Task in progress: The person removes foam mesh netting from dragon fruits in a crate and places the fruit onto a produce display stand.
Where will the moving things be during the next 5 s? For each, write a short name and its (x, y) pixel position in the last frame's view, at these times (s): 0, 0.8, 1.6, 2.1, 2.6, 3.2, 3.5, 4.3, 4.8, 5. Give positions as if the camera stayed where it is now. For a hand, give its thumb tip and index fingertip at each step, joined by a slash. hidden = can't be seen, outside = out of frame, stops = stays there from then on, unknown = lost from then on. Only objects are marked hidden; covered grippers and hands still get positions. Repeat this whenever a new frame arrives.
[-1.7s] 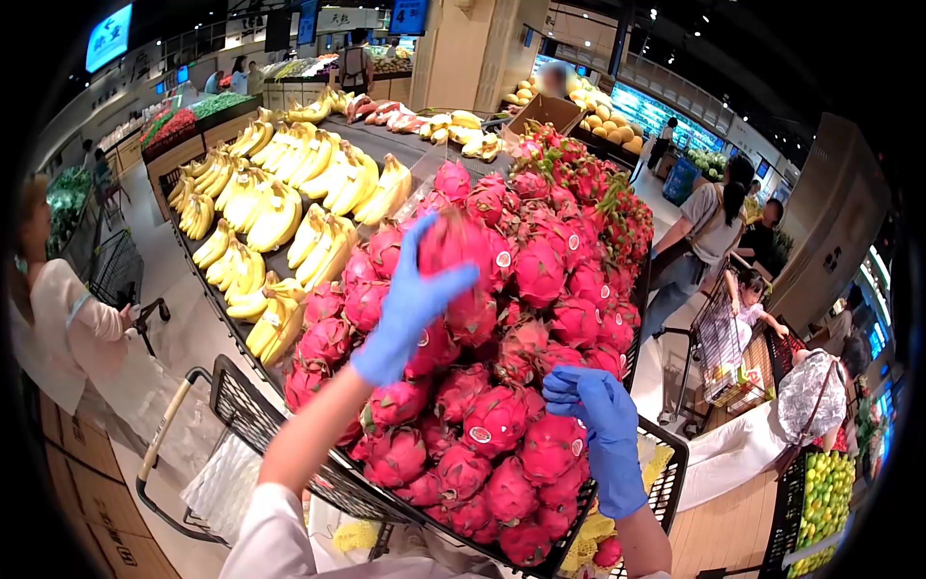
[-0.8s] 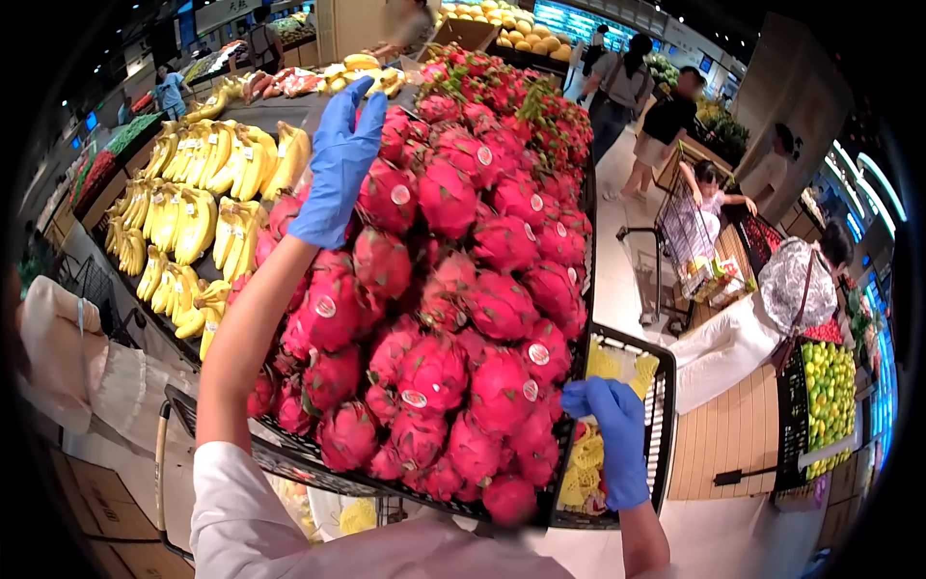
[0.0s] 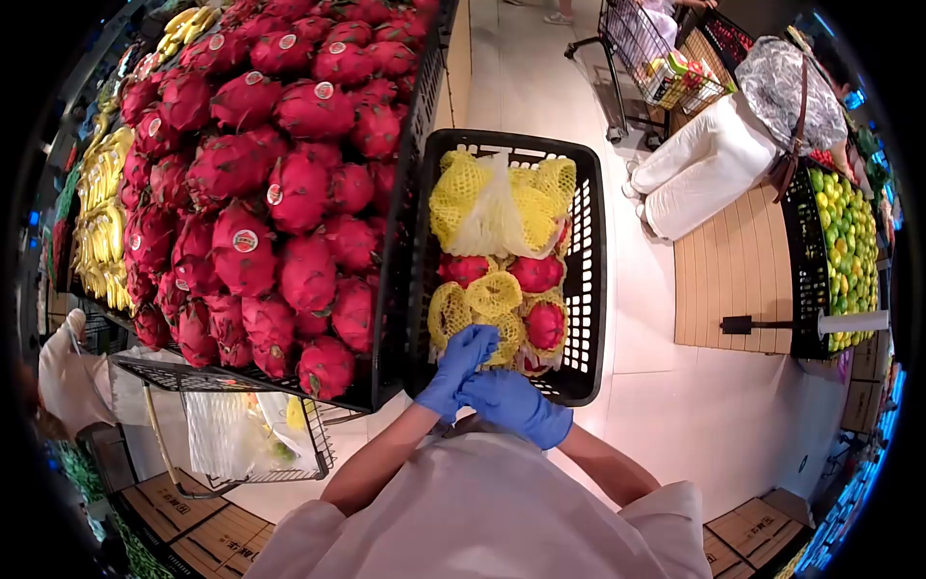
red dragon fruit: (537, 274) (526, 273) (525, 295) (529, 330) (595, 304) (271, 283) (92, 263) (117, 60) (200, 42) (191, 44)
yellow foam net: hidden hidden (500, 287) (481, 330) (488, 332) (456, 335) stops
left hand: (487, 331)/(493, 332) (487, 339)/(494, 344) (516, 316)/(483, 277) (451, 322)/(448, 320) (467, 327)/(469, 295) (300, 348)/(194, 247) (97, 288)/(80, 237) (98, 221)/(81, 201) (129, 217)/(104, 195) (135, 213)/(111, 190)
right hand: (466, 405)/(463, 398) (530, 297)/(527, 259) (512, 326)/(530, 269) (516, 342)/(535, 303) (637, 299)/(600, 275) (365, 330)/(335, 250) (191, 271)/(208, 242) (106, 81)/(133, 23) (182, 54)/(215, 17) (175, 57)/(207, 28)

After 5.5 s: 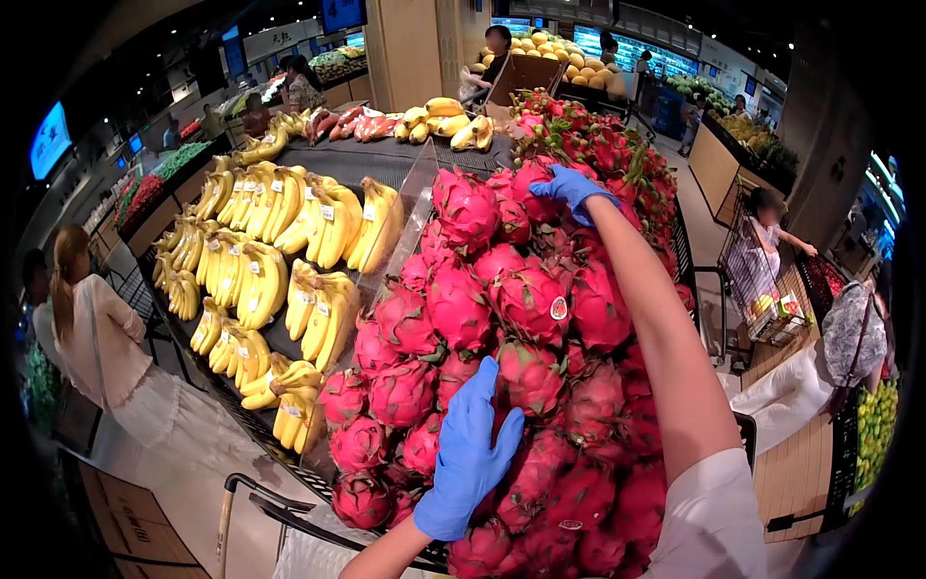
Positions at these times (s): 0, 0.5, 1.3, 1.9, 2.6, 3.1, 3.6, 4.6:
red dragon fruit: (660, 500) (660, 500) (660, 500) (656, 502) (644, 501) (676, 510) (701, 528) (730, 524)
yellow foam net: (674, 501) (674, 501) (674, 501) hidden hidden (677, 530) (683, 543) (677, 545)
left hand: (518, 415)/(488, 364) (598, 501)/(597, 462) (733, 563)/(746, 545) (694, 565)/(701, 554) (682, 547)/(680, 541) (695, 543)/(686, 521) (694, 532)/(680, 529) (664, 540)/(655, 539)
right hand: (527, 188)/(546, 164) (701, 323)/(692, 299) (681, 533)/(689, 521) (649, 512)/(667, 486) (640, 504)/(648, 487) (673, 514)/(678, 494) (693, 538)/(702, 516) (745, 519)/(730, 511)

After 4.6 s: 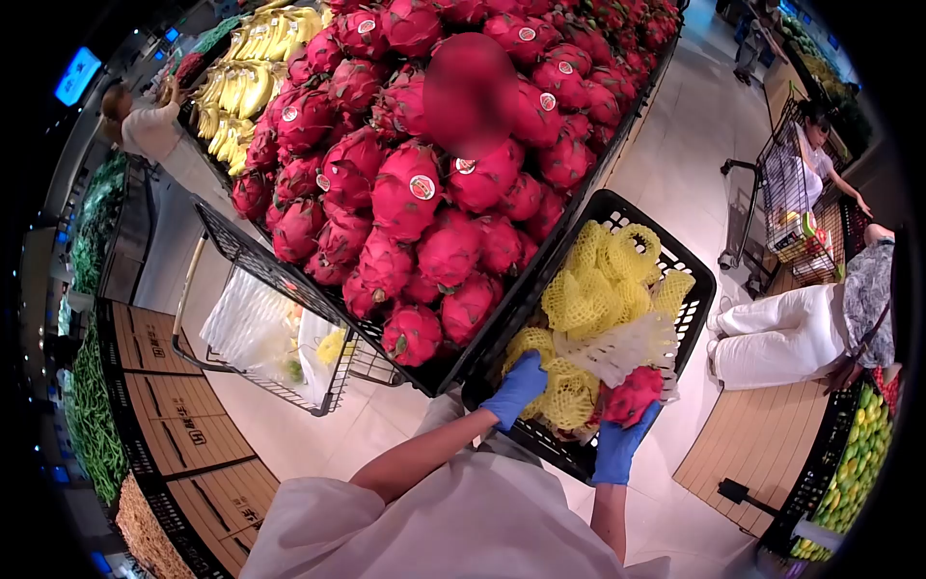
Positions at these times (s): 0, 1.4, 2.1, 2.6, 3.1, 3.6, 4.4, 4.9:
red dragon fruit: (632, 395) (240, 359) outside outside outside outside outside outside
yellow foam net: (566, 394) (534, 393) stops
left hand: (545, 370)/(536, 365) (533, 389)/(535, 274) (252, 118)/(238, 84) (245, 98)/(244, 84) (255, 106)/(255, 92) (255, 97)/(261, 87) (272, 110)/(273, 102) (258, 104)/(260, 97)
right hand: (654, 403)/(642, 381) (597, 424)/(731, 265) outside outside outside outside outside outside

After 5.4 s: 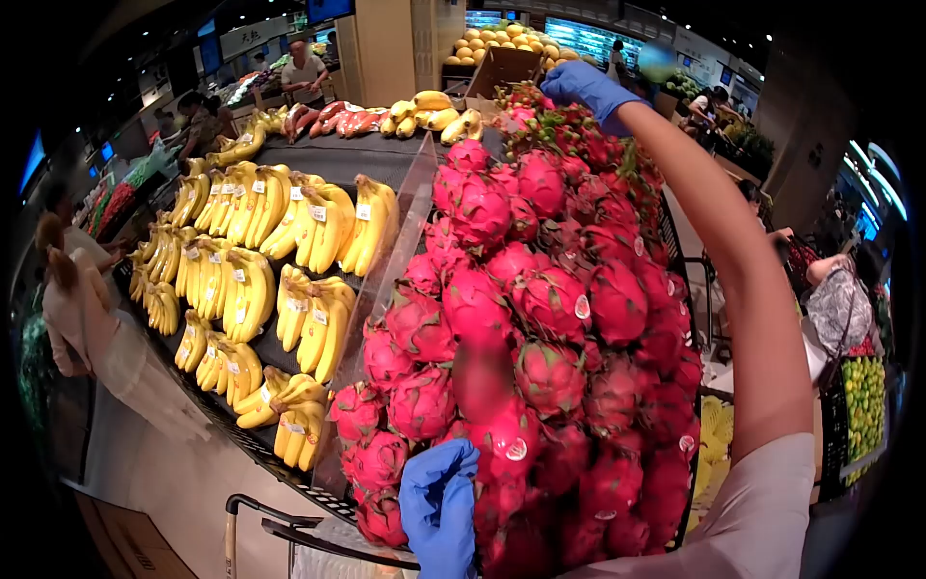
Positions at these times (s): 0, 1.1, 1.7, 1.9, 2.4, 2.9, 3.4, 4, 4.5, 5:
red dragon fruit: (699, 516) (699, 516) (699, 516) (698, 513) (687, 519) (701, 510) (719, 513) (710, 512) (716, 510) (756, 482)
yellow foam net: hidden hidden hidden (708, 498) hidden hidden hidden (700, 522) (712, 520) (719, 502)
translucent white wrapping sheet: (723, 493) (723, 493) (689, 484) (680, 474) (688, 484) stops
left hand: (467, 474)/(452, 447) (742, 532)/(747, 519) (687, 526)/(696, 508) (678, 507)/(682, 494) (680, 519)/(682, 515) (695, 511)/(692, 508) (718, 502)/(703, 494) (691, 498)/(691, 496) (717, 493)/(716, 494) (710, 500)/(704, 499)
right hand: (544, 89)/(552, 95) (735, 482)/(751, 462) (745, 479)/(739, 474) (703, 512)/(707, 502) (688, 515)/(699, 499) (699, 513)/(706, 510) (714, 526)/(735, 492) (719, 520)/(727, 491) (724, 509)/(723, 497) (777, 480)/(765, 469)

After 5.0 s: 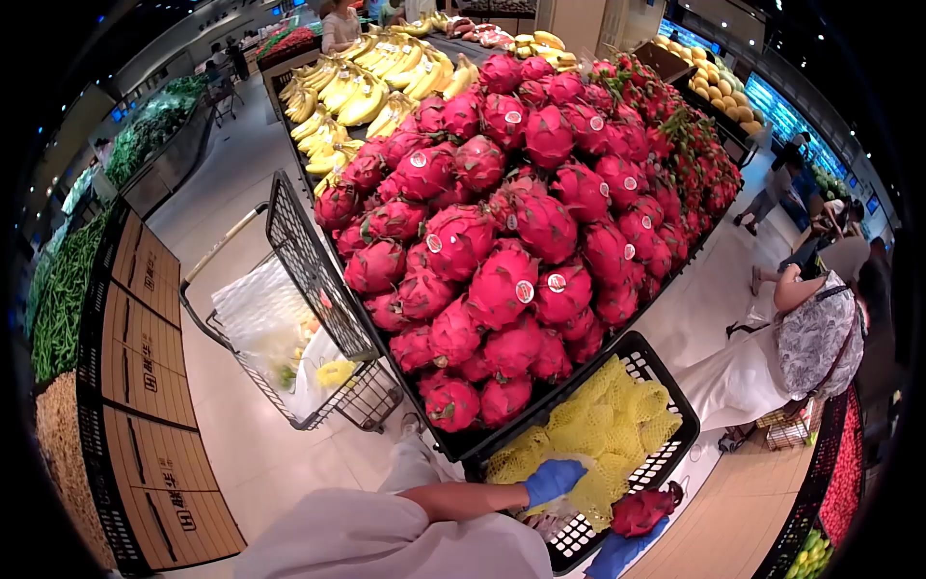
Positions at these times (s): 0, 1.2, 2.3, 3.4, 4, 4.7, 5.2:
red dragon fruit: (642, 511) (653, 377) (456, 170) hidden hidden hidden hidden
translucent white wrapping sheet: (578, 446) (578, 446) (578, 446) (578, 446) (599, 425) (581, 464) (569, 489)
left hand: (583, 476)/(579, 473) (582, 464)/(593, 451) (406, 230)/(418, 227) (547, 490)/(571, 443) (563, 432)/(571, 428) (587, 459)/(604, 428) (556, 466)/(563, 445)
right hand: (663, 524)/(661, 500) (681, 382)/(671, 355) (444, 170)/(488, 146) (600, 454)/(609, 449) (619, 457)/(631, 443) (550, 450)/(552, 440) (601, 387)/(617, 372)

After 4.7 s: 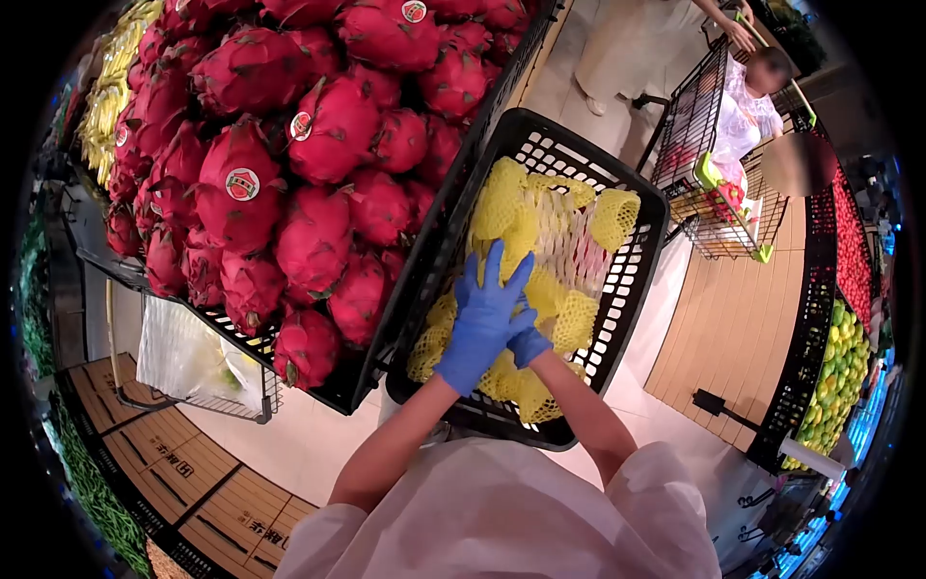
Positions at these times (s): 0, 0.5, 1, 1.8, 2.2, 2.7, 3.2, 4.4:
red dragon fruit: hidden hidden (584, 244) (584, 236) (543, 265) (499, 294) (495, 291) (623, 246)
yellow foam net: hidden hidden (594, 228) (553, 233) (521, 237) (491, 271) (475, 272) (532, 283)
translucent white wrapping sheet: (529, 308) (531, 342) (531, 342) (531, 342) hidden hidden hidden hidden
left hand: (526, 310)/(527, 262) (501, 321)/(498, 290) (514, 277)/(517, 250) (513, 315)/(523, 309) (517, 260)/(508, 232) (497, 285)/(490, 253) (461, 299)/(463, 273) (501, 297)/(501, 288)
right hand: (487, 301)/(484, 286) (506, 198)/(519, 169) (492, 318)/(485, 288) (583, 238)/(607, 215) (529, 283)/(556, 211) (480, 308)/(527, 243) (483, 309)/(496, 250) (666, 245)/(621, 205)

